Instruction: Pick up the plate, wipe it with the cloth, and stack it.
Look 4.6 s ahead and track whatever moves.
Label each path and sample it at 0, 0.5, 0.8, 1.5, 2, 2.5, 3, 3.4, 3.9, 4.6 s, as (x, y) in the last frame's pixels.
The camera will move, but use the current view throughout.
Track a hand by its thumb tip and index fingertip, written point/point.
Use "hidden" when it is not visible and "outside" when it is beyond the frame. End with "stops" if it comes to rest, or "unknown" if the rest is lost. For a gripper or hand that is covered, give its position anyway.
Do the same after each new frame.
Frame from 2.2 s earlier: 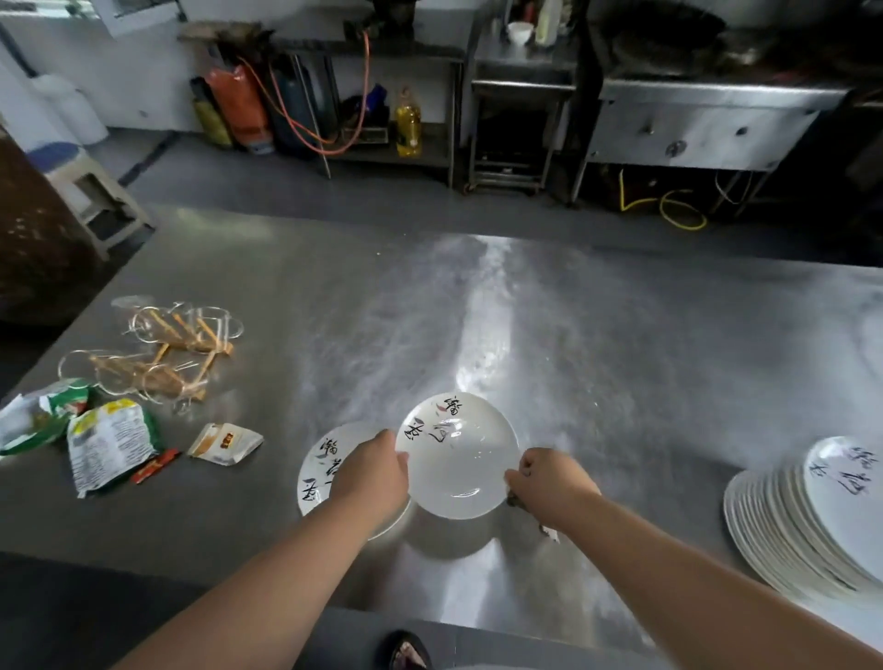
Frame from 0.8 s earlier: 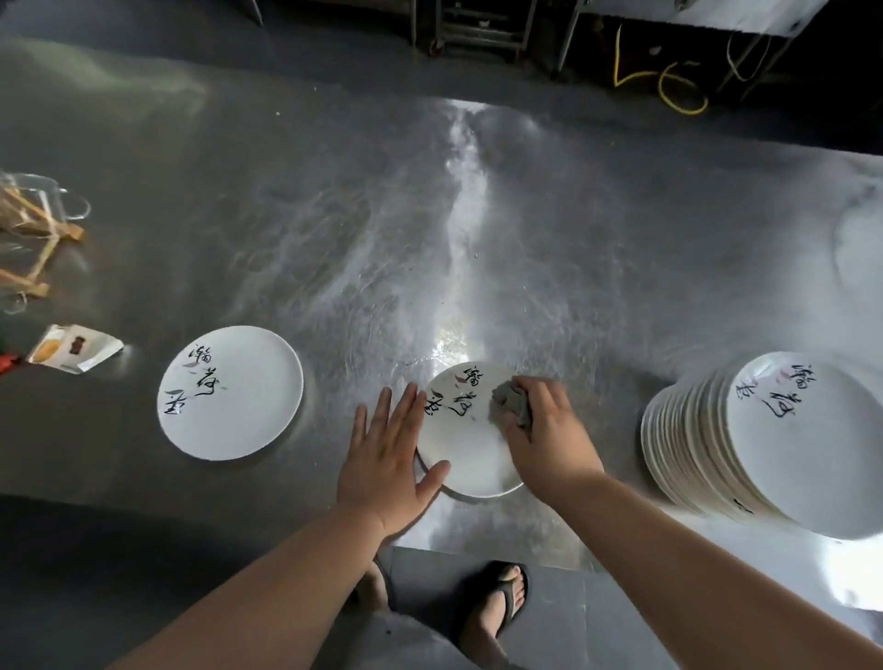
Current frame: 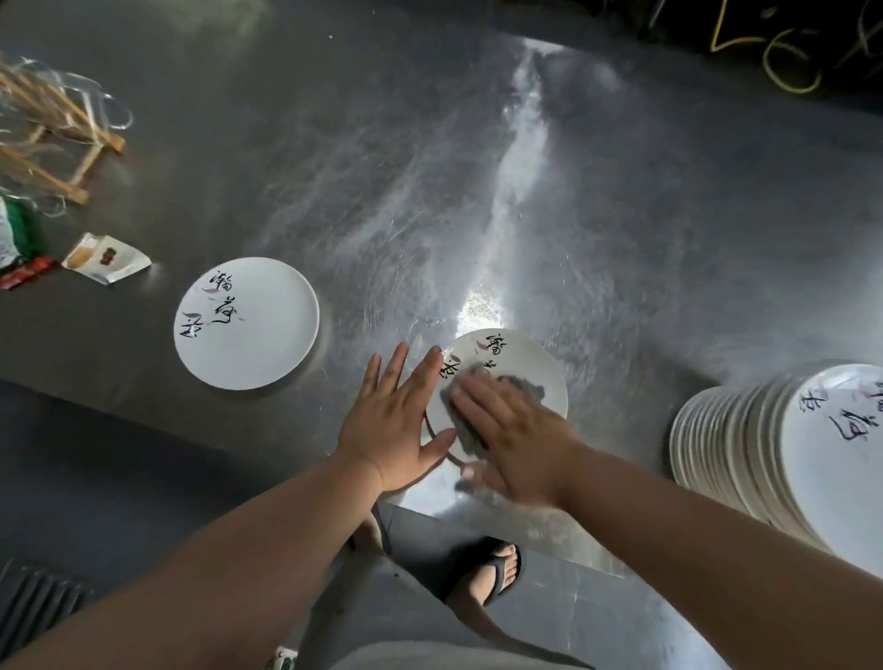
white plate with black calligraphy: (497, 397) (495, 398) (493, 397) (494, 405) (491, 405) (490, 403) (487, 399) (493, 387) (491, 379) (488, 363)
small gray cloth: (491, 410) (505, 390) (518, 401) (513, 460) (523, 371) (550, 413) (534, 428) (546, 412) (543, 399) (539, 368)
left hand: (454, 426)/(437, 352) (455, 424)/(434, 350) (454, 424)/(433, 350) (446, 424)/(434, 352) (445, 426)/(434, 350) (449, 428)/(428, 350) (452, 435)/(426, 359) (443, 421)/(439, 380) (444, 423)/(444, 376) (443, 418)/(453, 386)
right hand: (457, 460)/(460, 383) (473, 431)/(489, 357) (485, 453)/(502, 373) (498, 524)/(504, 454) (500, 416)/(514, 348) (496, 451)/(543, 388) (483, 461)/(528, 402) (507, 468)/(523, 397) (503, 445)/(531, 381) (499, 403)/(524, 351)

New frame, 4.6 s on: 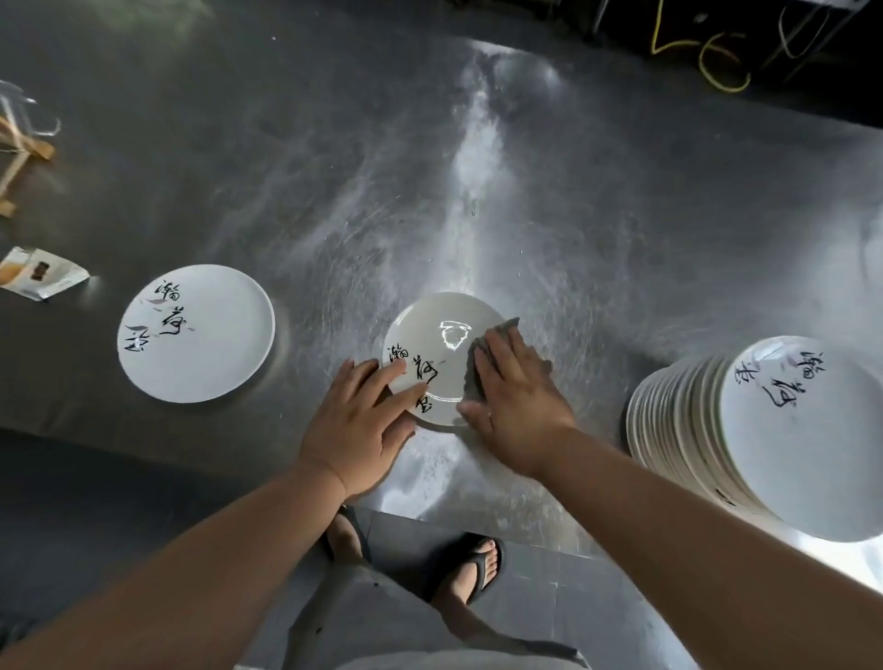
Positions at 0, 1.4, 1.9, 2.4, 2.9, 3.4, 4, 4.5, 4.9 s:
white plate with black calligraphy: (450, 359) (440, 354) (439, 341) (441, 328) (471, 310) (477, 287) (472, 230) (391, 192) (377, 137)
small gray cloth: (499, 361) (521, 419) (501, 386) (559, 349) (477, 261) (511, 253) (445, 283) (462, 199) (429, 194)
left hand: (408, 417)/(417, 384) (406, 416)/(415, 382) (361, 289)/(381, 337) (382, 293)/(398, 274) (410, 271)/(426, 241) (412, 254)/(424, 219) (365, 187)/(358, 156) (276, 159)/(266, 122) (254, 112)/(240, 68)
right hand: (462, 397)/(485, 345) (520, 359)/(524, 375) (518, 326)/(512, 353) (590, 305)/(579, 313) (466, 318)/(511, 215) (444, 323)/(545, 171) (349, 440)/(441, 236) (341, 288)/(467, 104) (328, 272)/(459, 103)

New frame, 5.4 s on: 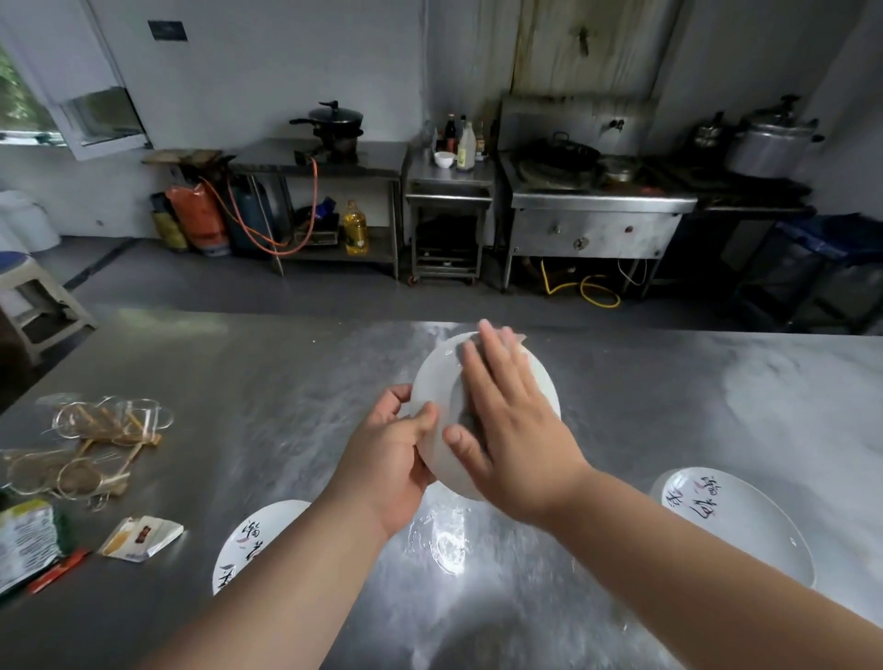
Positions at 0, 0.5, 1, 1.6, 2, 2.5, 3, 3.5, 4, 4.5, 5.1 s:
white plate with black calligraphy: (484, 414) (504, 438) (501, 432) (480, 407) (491, 396) (483, 449) (477, 411) (471, 425) (491, 400) (486, 397) (596, 421)
small gray cloth: (477, 391) (508, 407) (522, 390) (545, 423) (550, 419) (538, 403) (542, 423) (535, 442) (542, 416) (529, 426) (653, 423)
left hand: (437, 405)/(433, 388) (459, 415)/(465, 399) (463, 417)/(455, 393) (420, 399)/(423, 383) (433, 399)/(443, 381) (439, 411)/(472, 407) (435, 404)/(468, 397) (426, 420)/(442, 399) (452, 409)/(464, 381) (451, 393)/(472, 385) (568, 411)/(580, 400)
right hand: (440, 421)/(467, 346) (491, 365)/(492, 328) (512, 383)/(516, 333) (515, 454)/(546, 370) (521, 450)/(557, 374) (531, 425)/(536, 364) (522, 441)/(552, 377) (518, 465)/(539, 396) (525, 434)/(559, 375) (501, 471)/(543, 401) (647, 430)/(654, 388)

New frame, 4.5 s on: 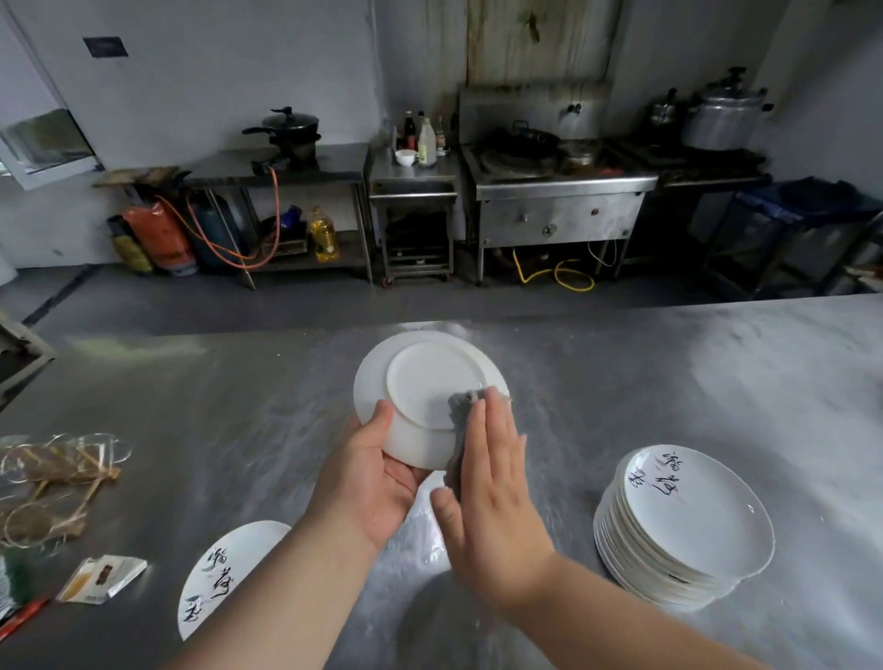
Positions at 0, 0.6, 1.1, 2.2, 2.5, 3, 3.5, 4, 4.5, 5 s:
white plate with black calligraphy: (432, 399) (546, 412) (687, 481) (693, 499) stops
white plate with black calligraphy: (237, 580) (237, 580) (237, 580) (237, 580) (237, 580) (237, 580) (237, 580) (263, 587) (263, 589) (332, 510)
small gray cloth: (465, 427) (594, 409) (826, 538) (786, 529) (778, 529) (737, 503) (422, 499) (304, 566) (298, 587) (376, 540)
left hand: (391, 400)/(416, 389) (511, 406)/(525, 393) (640, 456)/(653, 439) (640, 471)/(640, 464) (631, 464)/(631, 465) (599, 458)/(583, 454) (302, 537)/(290, 532) (190, 610)/(177, 620) (181, 609)/(177, 603) (263, 523)/(266, 508)
right hand: (438, 477)/(479, 400) (588, 417)/(594, 374) (786, 473)/(786, 524) (777, 512)/(766, 504) (772, 514)/(764, 503) (727, 477)/(743, 479) (405, 500)/(415, 487) (290, 565)/(308, 565) (297, 577)/(299, 594) (375, 522)/(385, 530)

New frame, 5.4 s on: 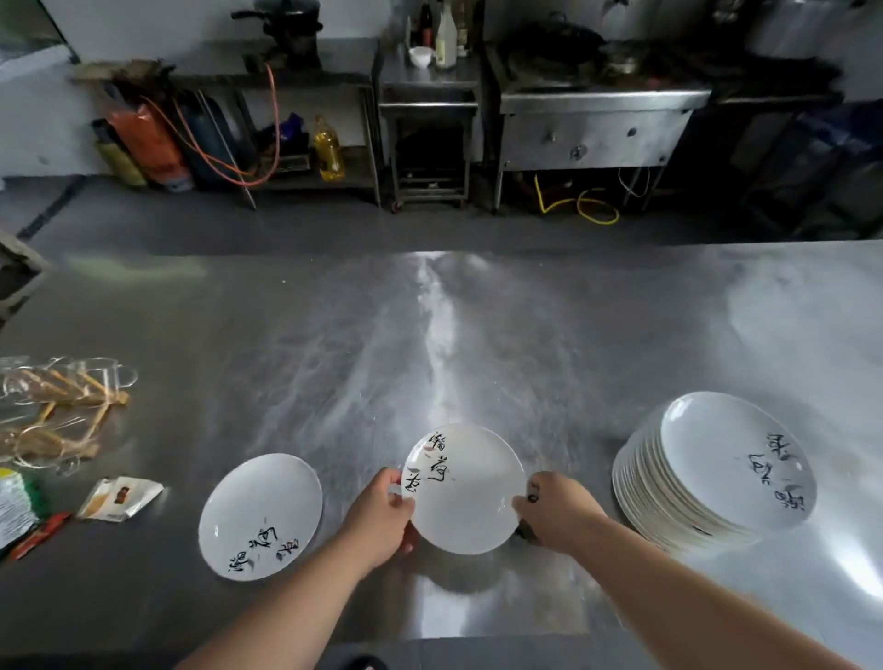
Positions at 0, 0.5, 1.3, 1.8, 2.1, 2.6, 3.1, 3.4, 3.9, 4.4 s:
white plate with black calligraphy: (464, 488) (495, 505) (492, 505) (488, 503) (493, 500) (493, 501) (491, 500) (491, 501) stops
small gray cloth: (528, 511) (560, 533) (498, 498) (491, 474) (479, 519) (487, 489) (501, 472) (502, 513) (513, 488) (499, 459)
left hand: (404, 502)/(410, 487) (441, 519)/(447, 506) (465, 533)/(441, 483) (467, 532)/(439, 478) (470, 534)/(439, 479) (469, 535)/(439, 478) (464, 532)/(436, 479) (461, 534)/(436, 480) stops
right hand: (525, 504)/(537, 514) (551, 523)/(562, 531) (506, 470)/(511, 463) (485, 523)/(473, 471) (483, 562)/(470, 515) (489, 538)/(478, 482) (497, 524)/(488, 469) (518, 569)/(501, 517) (521, 538)/(516, 486) (480, 516)/(469, 459)

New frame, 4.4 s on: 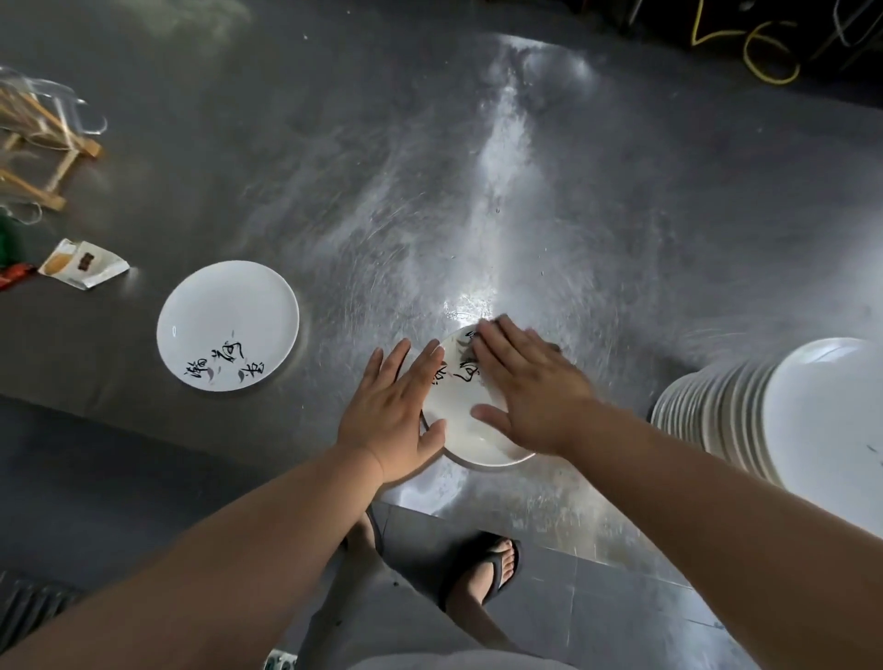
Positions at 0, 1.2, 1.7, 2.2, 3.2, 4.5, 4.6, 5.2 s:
white plate with black calligraphy: (490, 395) (485, 365) (486, 360) (489, 356) (487, 356) (473, 356) (473, 342) (473, 305)
small gray cloth: (517, 345) (522, 350) (520, 362) (503, 377) (487, 396) (539, 402) (536, 402) (631, 272)
left hand: (441, 418)/(437, 350) (446, 415)/(445, 375) (443, 414)/(448, 373) (440, 408)/(441, 367) (441, 410)/(437, 367) (407, 313)/(417, 355) (390, 284)/(420, 340) (409, 253)/(436, 227)
right hand: (472, 404)/(480, 334) (492, 398)/(521, 337) (488, 409)/(514, 352) (480, 424)/(500, 365) (456, 452)/(472, 383) (526, 346)/(527, 399) (548, 337)/(522, 382) (605, 296)/(647, 233)

